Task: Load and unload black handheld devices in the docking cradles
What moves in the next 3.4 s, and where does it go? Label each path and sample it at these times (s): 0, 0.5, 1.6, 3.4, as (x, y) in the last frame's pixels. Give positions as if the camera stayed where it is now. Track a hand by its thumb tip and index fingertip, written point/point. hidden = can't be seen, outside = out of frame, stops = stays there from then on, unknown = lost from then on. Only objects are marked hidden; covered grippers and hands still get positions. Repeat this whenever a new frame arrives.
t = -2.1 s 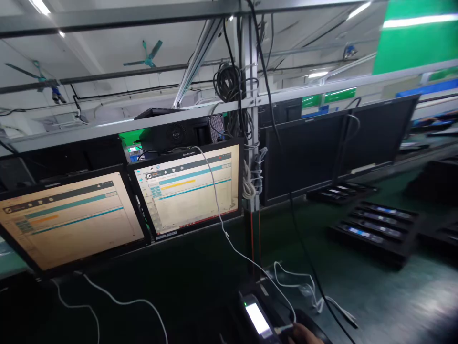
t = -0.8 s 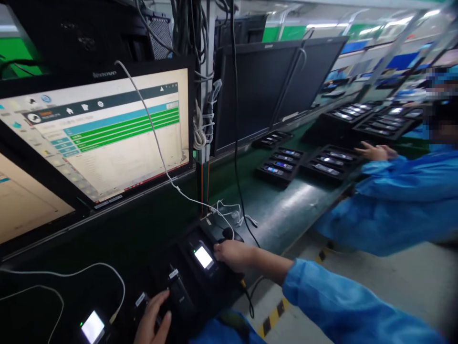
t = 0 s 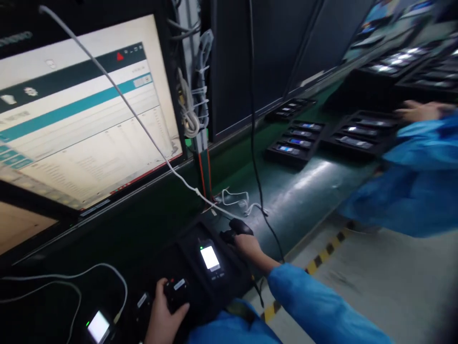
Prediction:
black handheld device with white label: (177, 294) (172, 301) (156, 285) (146, 279)
black barcode scanner: (239, 228) (233, 233) (195, 285) (211, 228)
left hand: (182, 301)/(168, 278) (171, 303)/(167, 285) (162, 297)/(149, 271) (148, 294)/(141, 272)
right hand: (232, 245)/(239, 246) (232, 243)/(235, 234) (188, 308)/(184, 282) (210, 239)/(211, 222)

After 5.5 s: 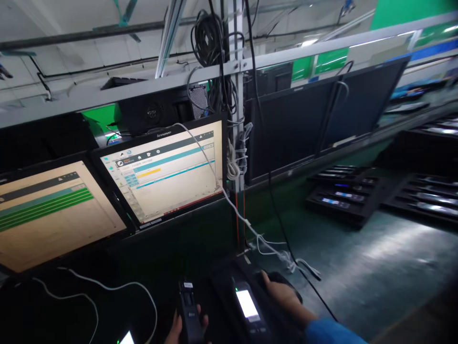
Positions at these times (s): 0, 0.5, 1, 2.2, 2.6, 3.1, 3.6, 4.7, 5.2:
white USB cable with tie: (245, 221) (235, 217) (215, 225) (219, 212) stops
white USB cable: (118, 288) (118, 288) (118, 288) hidden (127, 298) (113, 304) (114, 293) (122, 297) (124, 293)
right hand: (275, 293)/(262, 276) (238, 298)/(227, 298) (216, 329)/outside unknown

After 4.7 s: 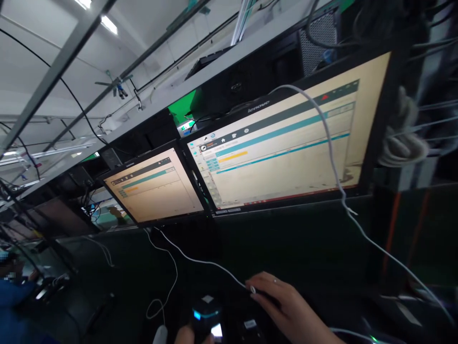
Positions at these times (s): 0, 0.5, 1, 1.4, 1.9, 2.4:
black handheld device with white label: (252, 333) (252, 333) (252, 333) (268, 340) (218, 316) (212, 313)
black barcode scanner with blue light: hidden (175, 297) (181, 304) (187, 310) stops
white USB cable: (200, 262) (202, 259) (205, 256) (200, 262) (197, 258) (198, 252)
right hand: (251, 291)/(242, 292) (256, 292)/(247, 292) (266, 299)/(257, 296) (257, 308)/(249, 303) (241, 310)/(236, 309) (232, 316)/(230, 321)

